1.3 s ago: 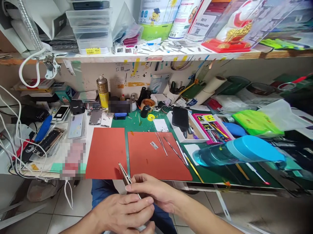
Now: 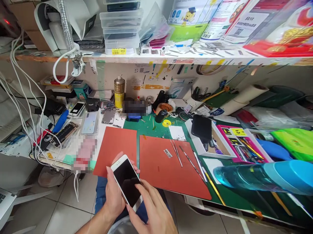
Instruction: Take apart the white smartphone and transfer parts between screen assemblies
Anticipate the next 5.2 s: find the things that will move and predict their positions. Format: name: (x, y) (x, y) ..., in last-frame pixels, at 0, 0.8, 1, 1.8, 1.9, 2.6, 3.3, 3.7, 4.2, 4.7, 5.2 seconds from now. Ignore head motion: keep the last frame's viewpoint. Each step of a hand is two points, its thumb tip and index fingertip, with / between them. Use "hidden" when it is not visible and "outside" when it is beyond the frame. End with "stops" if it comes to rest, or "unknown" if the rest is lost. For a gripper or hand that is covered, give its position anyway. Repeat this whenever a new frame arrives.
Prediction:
white smartphone: (127, 182) (128, 184) (128, 185) (128, 183) (127, 182) (126, 180) (132, 180) (138, 181) (129, 178) stops
left hand: (107, 164)/(119, 152) (104, 168)/(119, 154) (103, 169)/(118, 154) (106, 161)/(119, 152) (106, 161)/(120, 152) (107, 156)/(119, 147) (115, 156)/(126, 147) (120, 158)/(131, 149) (112, 152)/(126, 149) (114, 151)/(124, 152) (116, 152)/(124, 152)
right hand: (135, 202)/(136, 185) (136, 204)/(139, 187) (136, 205)/(138, 188) (134, 201)/(137, 184) (133, 201)/(137, 184) (130, 202)/(133, 186) (137, 203)/(144, 184) (140, 204)/(149, 184) (133, 201)/(141, 185) (130, 202)/(136, 185) (131, 201)/(136, 184)

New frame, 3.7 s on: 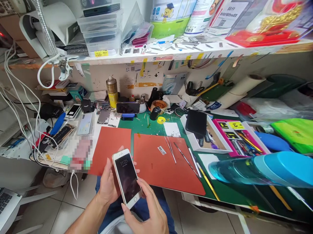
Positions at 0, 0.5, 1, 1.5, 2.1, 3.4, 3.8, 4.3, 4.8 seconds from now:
white smartphone: (127, 178) (119, 176) (117, 176) (118, 176) (119, 178) (119, 177) (119, 178) (118, 178) (121, 184)
left hand: (110, 157)/(122, 148) (102, 152)/(116, 148) (105, 151)/(115, 151) (106, 151)/(115, 151) (107, 152)/(117, 153) (107, 152)/(117, 154) (107, 152)/(117, 154) (105, 151)/(117, 153) (109, 155)/(121, 157)
right hand: (130, 200)/(138, 181) (124, 198)/(130, 182) (121, 199)/(126, 183) (121, 198)/(126, 182) (122, 200)/(127, 185) (122, 200)/(126, 185) (121, 202)/(125, 185) (118, 203)/(128, 186) (114, 199)/(114, 183)

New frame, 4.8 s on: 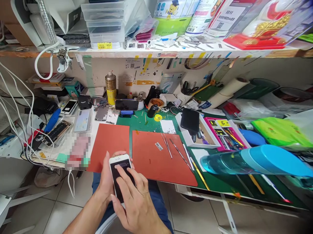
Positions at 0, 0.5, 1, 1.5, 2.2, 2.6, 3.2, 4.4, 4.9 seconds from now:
white smartphone: (123, 180) (122, 179) (126, 178) (123, 178) (123, 178) (121, 155) (120, 145) stops
left hand: (110, 151)/(122, 153) (109, 150)/(122, 151) (113, 150)/(124, 150) (111, 151)/(122, 150) (111, 150)/(123, 150) (111, 134)/(122, 133) (110, 127)/(119, 125) stops
right hand: (117, 194)/(116, 179) (145, 188)/(142, 190) (124, 208)/(139, 184) (125, 201)/(136, 185) (125, 202)/(135, 185) (122, 176)/(131, 162) (119, 162)/(129, 149) (119, 164)/(129, 151) (120, 164)/(129, 152)

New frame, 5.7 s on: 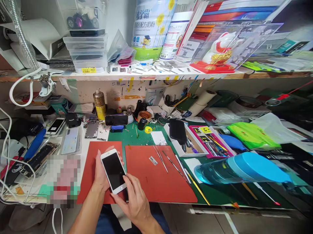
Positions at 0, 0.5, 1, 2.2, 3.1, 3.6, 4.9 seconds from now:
white smartphone: (114, 171) (114, 171) (115, 171) (114, 171) (112, 169) (114, 169) (128, 182)
left hand: (102, 149)/(112, 145) (103, 149)/(113, 145) (103, 149)/(113, 146) (103, 149)/(112, 146) (98, 149)/(108, 145) (100, 151)/(107, 150) (114, 171)/(116, 163)
right hand: (114, 192)/(123, 176) (114, 192)/(123, 176) (114, 192)/(123, 176) (114, 192)/(122, 176) (114, 189)/(123, 170) (120, 188)/(124, 171) (129, 200)/(135, 184)

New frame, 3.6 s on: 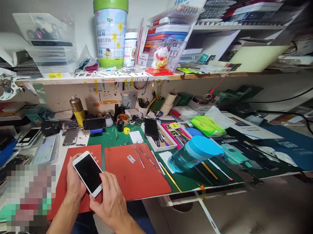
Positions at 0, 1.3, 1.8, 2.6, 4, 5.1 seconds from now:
white smartphone: (89, 174) (104, 185) (102, 184) (102, 180) hidden (103, 180)
left hand: (75, 156)/(83, 155) (90, 176)/(93, 166) (94, 186)/(96, 168) (94, 165)/(95, 166) unknown
right hand: (97, 194)/(99, 173) (105, 204)/(110, 185) (98, 192)/(105, 171) (129, 177)/(130, 179) (177, 175)/(177, 181) (108, 147)/(112, 151)

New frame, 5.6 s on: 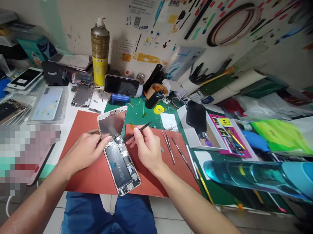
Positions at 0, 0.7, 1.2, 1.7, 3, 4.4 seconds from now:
black spudger stick: (138, 132) (138, 132) (138, 134) (138, 134) (128, 162) (128, 164)
left hand: (110, 137)/(109, 143) (110, 138)/(109, 143) (109, 138)/(105, 147) (109, 138)/(104, 148) (110, 139)/(110, 143) (110, 139)/(108, 145)
right hand: (135, 130)/(133, 134) (134, 130)/(132, 135) (135, 128)/(136, 134) (136, 128)/(137, 135) (132, 167)/(123, 163) (129, 167)/(122, 160)

